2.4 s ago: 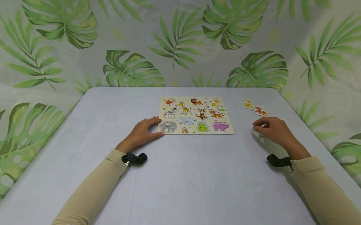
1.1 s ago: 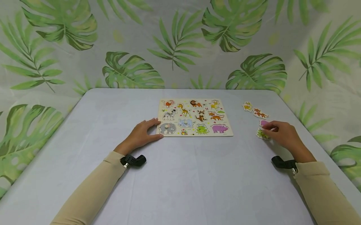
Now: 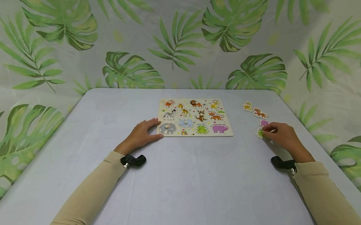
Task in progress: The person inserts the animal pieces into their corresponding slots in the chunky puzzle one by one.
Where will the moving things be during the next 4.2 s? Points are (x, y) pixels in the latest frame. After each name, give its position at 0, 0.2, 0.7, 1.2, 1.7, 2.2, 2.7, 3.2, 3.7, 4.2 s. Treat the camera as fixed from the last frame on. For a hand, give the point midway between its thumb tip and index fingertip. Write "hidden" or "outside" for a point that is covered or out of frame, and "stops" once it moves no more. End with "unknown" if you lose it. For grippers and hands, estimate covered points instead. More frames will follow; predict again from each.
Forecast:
green frog puzzle piece: (262, 134) (262, 134) (261, 134) (261, 134) (258, 133) (253, 133) (245, 134) (240, 132) (232, 128) (223, 126)
right hand: (264, 131) (264, 131) (264, 131) (263, 132) (261, 131) (255, 131) (248, 132) (243, 130) (234, 126) (225, 124)

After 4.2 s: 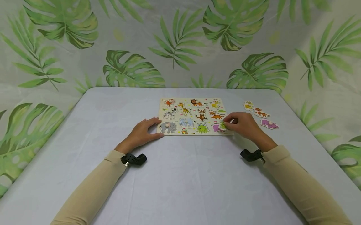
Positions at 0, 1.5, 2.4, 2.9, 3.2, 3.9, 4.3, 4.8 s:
green frog puzzle piece: (224, 125) (207, 121) (203, 124) (202, 126) stops
right hand: (226, 123) (208, 119) (205, 122) (204, 124) stops

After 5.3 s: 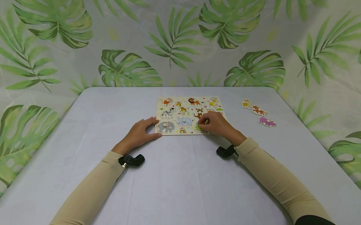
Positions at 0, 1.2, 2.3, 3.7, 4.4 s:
right hand: (201, 125) (201, 125) (203, 123) (221, 112) (232, 108)

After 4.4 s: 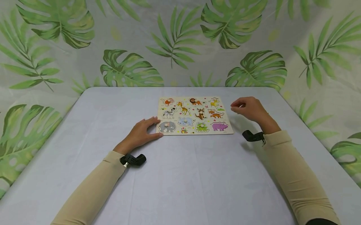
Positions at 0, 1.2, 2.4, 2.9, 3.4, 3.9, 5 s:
right hand: (233, 108) (246, 108) (255, 109) (261, 110) (263, 113) (267, 116) (268, 119)

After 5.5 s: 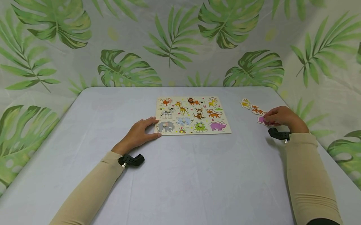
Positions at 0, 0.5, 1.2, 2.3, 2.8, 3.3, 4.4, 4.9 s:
purple hippo puzzle piece: (266, 121) (266, 121) (264, 118) (255, 117) (247, 114) (235, 117) (222, 124) (218, 125)
right hand: (265, 119) (265, 119) (265, 117) (255, 115) (245, 112) (235, 116) (223, 122) (219, 123)

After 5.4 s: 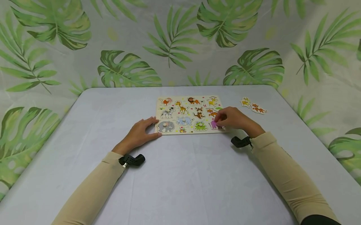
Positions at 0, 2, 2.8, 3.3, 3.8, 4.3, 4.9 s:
right hand: (218, 123) (221, 117) (231, 109) (235, 106) (236, 101) (238, 99) (248, 96)

